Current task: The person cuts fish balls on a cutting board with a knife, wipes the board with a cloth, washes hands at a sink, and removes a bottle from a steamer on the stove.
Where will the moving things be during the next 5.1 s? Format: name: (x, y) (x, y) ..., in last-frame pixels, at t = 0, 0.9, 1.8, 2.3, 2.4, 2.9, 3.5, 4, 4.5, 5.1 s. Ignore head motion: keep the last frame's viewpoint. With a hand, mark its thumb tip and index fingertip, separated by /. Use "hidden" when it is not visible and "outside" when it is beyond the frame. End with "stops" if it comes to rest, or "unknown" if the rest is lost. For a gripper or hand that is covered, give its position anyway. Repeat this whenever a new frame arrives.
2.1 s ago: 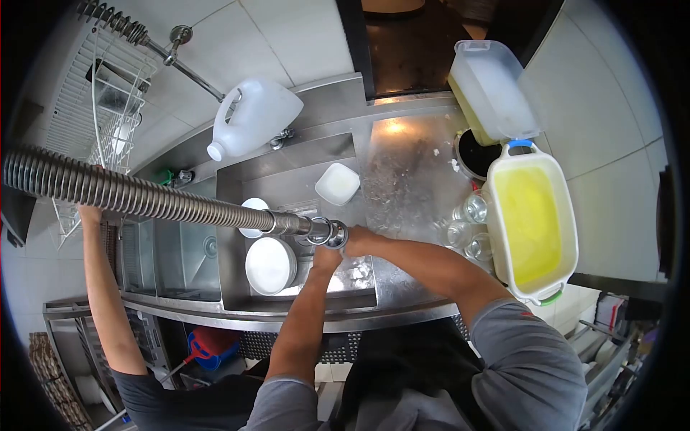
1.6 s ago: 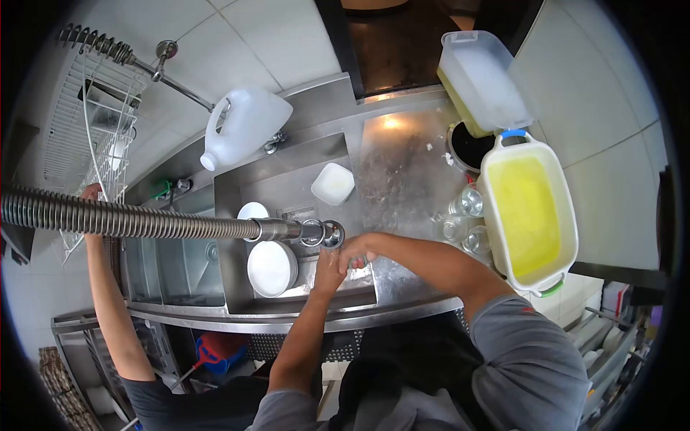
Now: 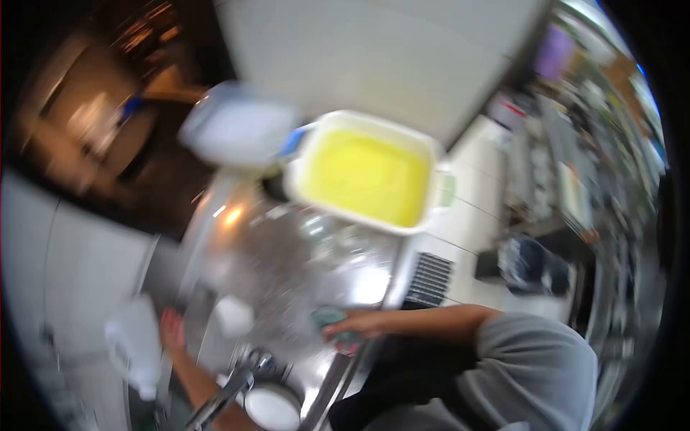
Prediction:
green cleaning cloth: (332, 325) (617, 195) (617, 195) (617, 195) (617, 195) hidden hidden hidden hidden hidden
left hand: (166, 318)/(168, 309) (484, 264)/(476, 257) (529, 242)/(520, 242) (546, 271)/(544, 272) (554, 289)/(553, 292) (565, 319)/(561, 322) (578, 347)/(573, 349) (571, 344)/(567, 342) (579, 308)/(574, 306) (592, 286)/(589, 286)
right hand: (326, 331)/(322, 331) (459, 280)/(457, 273) (502, 317)/(481, 321) (550, 336)/(551, 328) (550, 312)/(546, 303) (562, 314)/(560, 312) (577, 337)/(572, 339) (580, 337)/(576, 339) (584, 336)/(580, 336) (629, 351)/(628, 353)

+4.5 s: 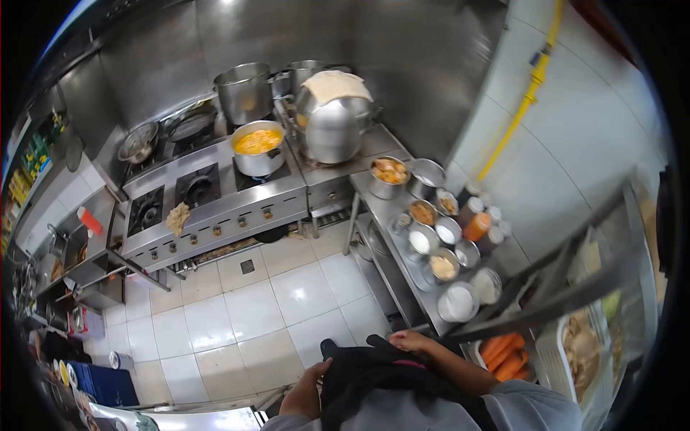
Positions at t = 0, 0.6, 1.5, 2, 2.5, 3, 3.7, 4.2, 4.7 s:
domed steel steamer lid with cloth on top: (334, 102) (334, 102) (342, 84) (356, 78) (354, 77) (354, 77) (340, 85) (321, 101) (323, 96)
left hand: (334, 365)/(334, 371) (262, 336)/(265, 339) (228, 287)/(232, 291) (237, 287)/(240, 293) (236, 286)/(239, 292) (240, 289)/(242, 294) (242, 286)/(245, 291) (248, 292)/(251, 296) (286, 318)/(282, 321)
right hand: (389, 342)/(387, 343) (344, 110)/(345, 112) (354, 59)/(359, 60) (368, 56)/(370, 61) (366, 56)/(368, 60) (367, 56)/(369, 60) (353, 60)/(357, 61) (328, 73)/(335, 71) (333, 207)/(332, 211)

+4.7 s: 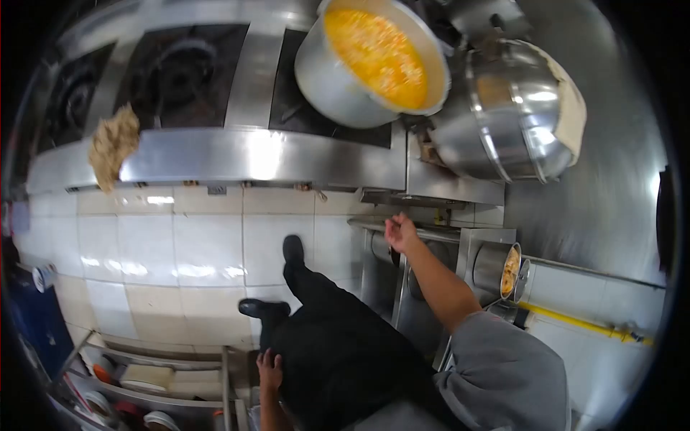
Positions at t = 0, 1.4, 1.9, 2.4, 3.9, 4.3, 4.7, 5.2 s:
left hand: (279, 356)/(268, 349) (281, 358)/(269, 349) (282, 358)/(270, 349) (282, 358)/(270, 350) (241, 303)/(226, 288) (116, 149)/(108, 128) (85, 181)/(77, 153) (84, 301)/(86, 295)
right hand: (400, 213)/(394, 218) (419, 195)/(404, 198) (419, 195)/(405, 198) (419, 195)/(407, 199) (349, 266)/(347, 267) (363, 274)/(363, 279) (266, 240)/(273, 241) (47, 234)/(53, 225)

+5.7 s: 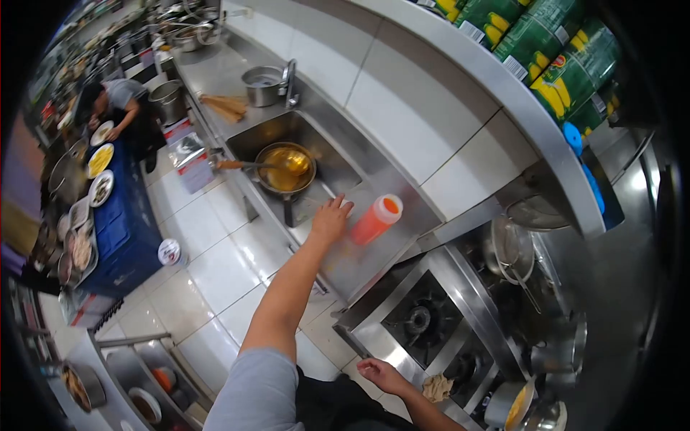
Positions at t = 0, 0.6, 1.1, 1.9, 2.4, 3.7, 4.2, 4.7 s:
squeeze bottle of red sauce: (376, 220) (376, 220) (371, 227) (370, 228) (371, 235) outside hidden outside
white squeeze bottle cap: (368, 209) (397, 197) hidden hidden hidden hidden hidden hidden
left hand: (342, 217)/(349, 203) (401, 208)/(405, 187) (390, 221)/(396, 207) (404, 222)/(404, 212) (400, 214)/(393, 212) unknown
right hand: (360, 371)/(358, 367) (385, 282)/(394, 268) (373, 216)/(396, 200) (372, 218)/(394, 195) (370, 223)/(386, 199) unknown

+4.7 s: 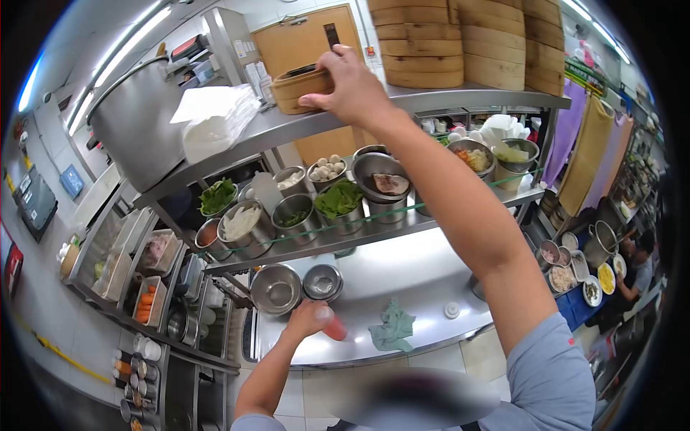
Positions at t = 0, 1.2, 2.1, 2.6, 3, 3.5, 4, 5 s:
green cleaning cloth: (392, 329) (392, 329) (392, 329) (392, 329) (392, 329) (392, 329) (385, 335) (215, 384)
squeeze bottle of red sauce: (331, 324) (327, 320) (255, 148) (285, 22) (287, 52) (282, 59) stops
white squeeze bottle cap: (322, 314) (320, 309) (198, 61) outside (272, 19) (270, 19) hidden hidden
small bamboo steamer basket: (304, 89) (422, 304) (422, 303) (422, 303) (422, 303) (422, 303) (422, 303) hidden
left hand: (329, 319)/(325, 304) (330, 316)/(316, 303) (193, 26)/(188, 48) outside (287, 10)/(264, 23) (280, 1)/(253, 21) (284, 359)/(280, 351) outside
right hand: (302, 100)/(321, 66) (413, 327)/(427, 320) (348, 222)/(316, 219) (318, 53)/(323, 57) (422, 94)/(409, 68) (464, 233)/(447, 198) (375, 339)/(369, 328) (180, 382)/(178, 377)

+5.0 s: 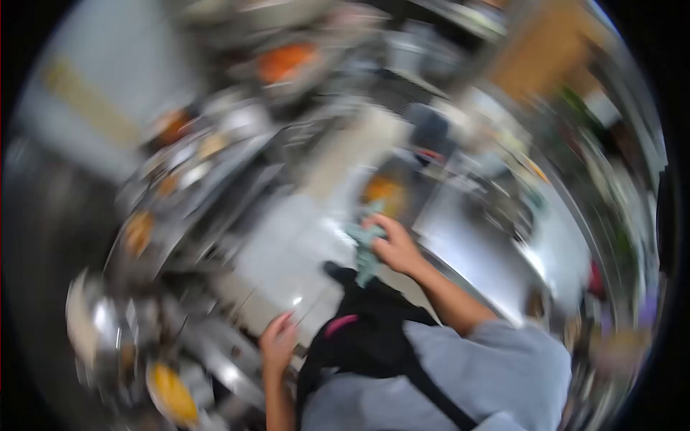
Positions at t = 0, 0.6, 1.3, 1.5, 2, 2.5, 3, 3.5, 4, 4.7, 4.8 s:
green cleaning cloth: (365, 242) (226, 389) (134, 391) (93, 384) (102, 368) (89, 364) outside (406, 430) (536, 305) (563, 273) (549, 270)
domed steel steamer lid with cloth on top: (92, 321) (92, 321) (68, 304) (66, 303) (70, 315) (70, 312) (92, 328) (105, 328) hidden hidden hidden
translucent bottle of yellow liquid: hidden hidden (97, 351) (97, 351) (97, 351) (87, 346) (108, 417) (380, 425) (522, 324) (543, 286) (543, 286)
left hand: (294, 327)/(291, 314) (223, 409)/(217, 389) (128, 388)/(130, 391) (92, 382)/(89, 382) (94, 359)/(95, 359) (84, 354)/(81, 351) outside outside (539, 322)/(542, 314) (565, 261)/(561, 259) (546, 259)/(544, 257)
right hand: (375, 242)/(368, 230) (81, 345)/(81, 339) (43, 291)/(47, 290) (41, 288)/(45, 288) (42, 292)/(46, 292) (43, 294)/(47, 293) (65, 330)/(64, 327) (87, 350)/(81, 352) outside (542, 375)/(546, 372) (542, 360)/(546, 357)

